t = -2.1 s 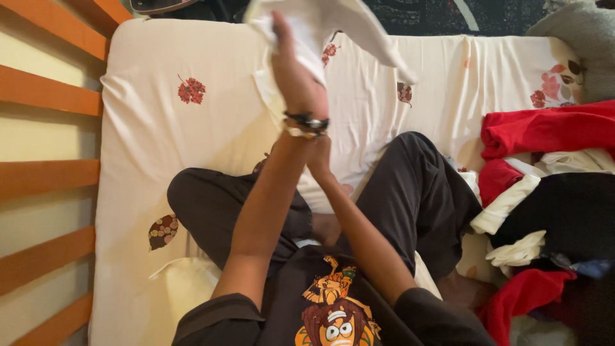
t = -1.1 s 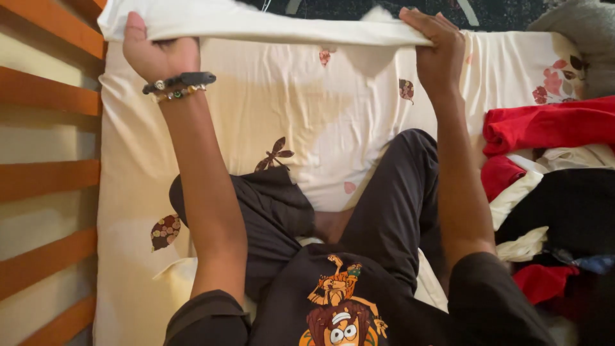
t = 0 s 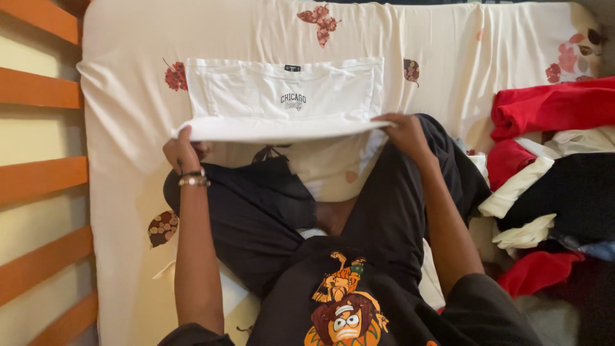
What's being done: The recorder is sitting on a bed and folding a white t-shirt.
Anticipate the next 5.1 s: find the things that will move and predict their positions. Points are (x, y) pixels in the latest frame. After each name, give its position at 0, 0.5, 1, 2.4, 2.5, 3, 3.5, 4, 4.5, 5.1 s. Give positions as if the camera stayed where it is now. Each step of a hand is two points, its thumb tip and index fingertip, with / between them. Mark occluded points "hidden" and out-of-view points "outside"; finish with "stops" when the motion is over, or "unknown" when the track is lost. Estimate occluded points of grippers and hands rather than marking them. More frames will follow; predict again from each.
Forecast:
white t-shirt: (285, 104) (286, 92) (286, 90) (291, 88) (291, 88) (291, 88) (298, 90) stops
left hand: (190, 125)/(196, 138) (186, 68)/(203, 80) (216, 65)/(215, 64) (257, 87)/(226, 71) (260, 88)/(229, 74) (322, 96)/(298, 71) (384, 92)/(368, 63) (390, 96)/(384, 65) (388, 98)/(383, 67) (362, 104)/(361, 74)
right hand: (384, 127)/(375, 119) (370, 66)/(374, 64) (365, 61)/(380, 49) (341, 77)/(358, 57) (344, 75)/(360, 55) (381, 68)/(391, 50) (391, 55)/(395, 54) (390, 58)/(394, 60) (393, 61)/(399, 64) (366, 75)/(380, 59)

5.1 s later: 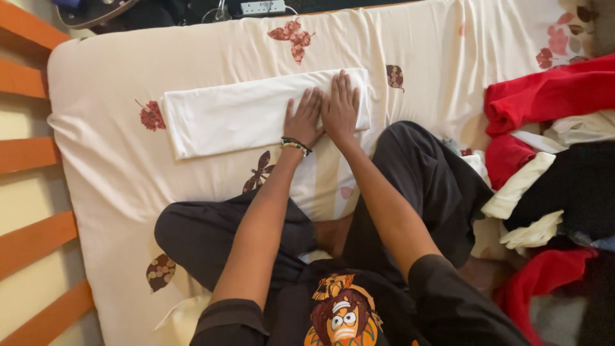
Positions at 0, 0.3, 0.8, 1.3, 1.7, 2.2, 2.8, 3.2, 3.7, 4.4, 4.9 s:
left hand: (327, 123)/(320, 93) (288, 121)/(278, 95) (217, 115)/(195, 96) (181, 122)/(147, 116) (206, 134)/(178, 120) (223, 129)/(193, 112) (174, 111)/(142, 105) (157, 104)/(149, 108) (147, 97)/(142, 102) (152, 100)/(147, 101) (143, 98)/(134, 89)
right hand: (325, 94)/(337, 76) (313, 100)/(331, 78) (283, 111)/(301, 84) (240, 130)/(251, 100) (223, 133)/(233, 103) (228, 131)/(233, 102) (216, 119)/(221, 91) (186, 106)/(182, 83) (180, 97)/(169, 89) (165, 90)/(151, 85) (155, 99)/(151, 88)

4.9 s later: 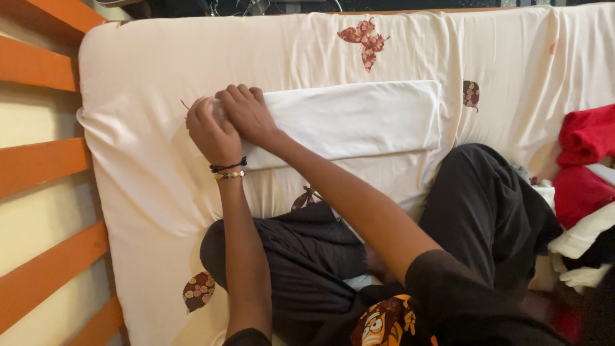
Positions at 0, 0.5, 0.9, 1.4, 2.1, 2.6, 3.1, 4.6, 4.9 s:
left hand: (215, 112)/(207, 101) (232, 109)/(215, 92) (294, 114)/(278, 89) (280, 115)/(255, 92) (304, 144)/(276, 125) (427, 140)/(406, 109) (479, 141)/(467, 107) (465, 175)/(469, 148) (457, 180)/(461, 156)
right hand: (225, 112)/(221, 98) (288, 129)/(301, 96) (286, 120)/(288, 89) (343, 118)/(361, 85) (448, 126)/(471, 104) (454, 119)/(464, 107) (460, 94)/(457, 104) (461, 105)/(465, 100) (449, 115)/(454, 114)

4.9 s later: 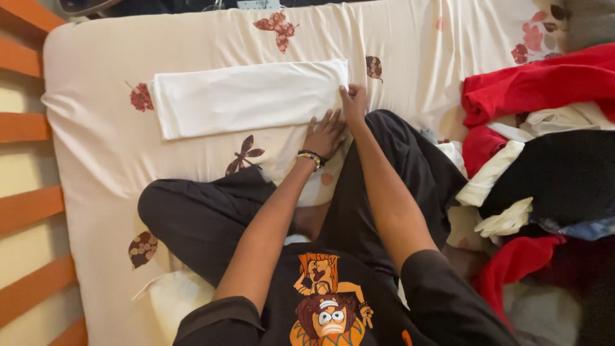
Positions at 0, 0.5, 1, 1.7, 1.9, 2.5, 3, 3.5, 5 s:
white t-shirt: (253, 99) (253, 103) (254, 105) (283, 88) (329, 64) (284, 107) (268, 127) (266, 127) (259, 128)
left hand: (342, 137)/(343, 116) (275, 128)/(259, 103) (256, 120)/(235, 99) (294, 88)/(272, 85) (305, 82)/(294, 79) (258, 119)/(266, 109) (154, 134)/(183, 130) (179, 140)/(166, 136) (207, 133)/(201, 130)
right hand: (341, 87)/(349, 87) (334, 95)/(342, 100) (329, 94)/(332, 92) (323, 70)/(330, 48) (341, 59)/(348, 24) (206, 126)/(183, 98) (173, 170)/(164, 151) (217, 146)/(211, 142) (285, 91)/(286, 90)

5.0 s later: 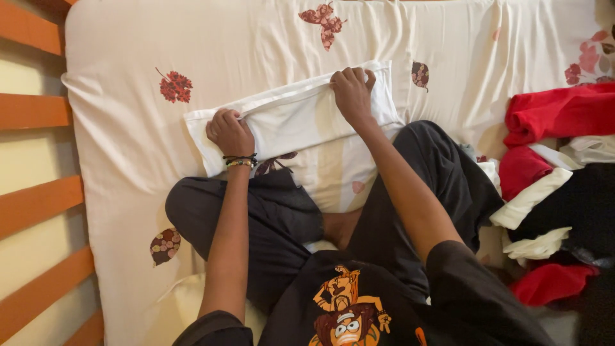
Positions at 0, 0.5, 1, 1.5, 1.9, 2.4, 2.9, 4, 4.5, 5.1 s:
white t-shirt: (293, 117) (290, 112) (293, 116) (293, 116) (293, 116) (293, 116) (293, 116) (297, 118) (302, 122) (279, 125)
left hand: (241, 118)/(236, 114) (286, 126)/(273, 104) (292, 123)/(280, 101) (288, 121)/(263, 97) (252, 116)/(222, 98) (226, 109)/(193, 100) (292, 135)/(268, 112) (342, 120)/(321, 96) (342, 117)/(333, 99) (265, 124)/(291, 121)
right hand: (333, 84)/(334, 83) (301, 119)/(301, 100) (291, 119)/(291, 93) (308, 112)/(315, 81) (326, 100)/(338, 72) (340, 96)/(355, 69) (382, 88)/(409, 74) (388, 104)/(390, 89) (372, 114)/(382, 92) (284, 134)/(288, 128)

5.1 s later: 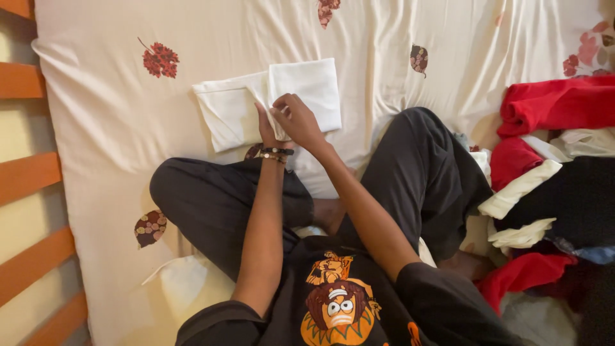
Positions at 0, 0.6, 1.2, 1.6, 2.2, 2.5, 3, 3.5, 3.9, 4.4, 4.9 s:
left hand: (256, 102)/(283, 100) (268, 103)/(282, 96) (279, 97)/(280, 93) (261, 89)/(281, 86) (282, 100)/(289, 94) (293, 100)/(275, 90) (272, 97)/(266, 92) (324, 89)/(310, 60) (307, 86)/(287, 60) (308, 85)/(286, 60) (309, 91)/(288, 64)
right hand: (275, 111)/(279, 105) (279, 91)/(295, 76) (276, 102)/(289, 94) (270, 104)/(279, 86) (292, 104)/(289, 97) (299, 108)/(296, 95) (298, 103)/(293, 81) (294, 96)/(301, 71) (292, 102)/(296, 72) (308, 81)/(311, 53) (308, 88)/(322, 57)

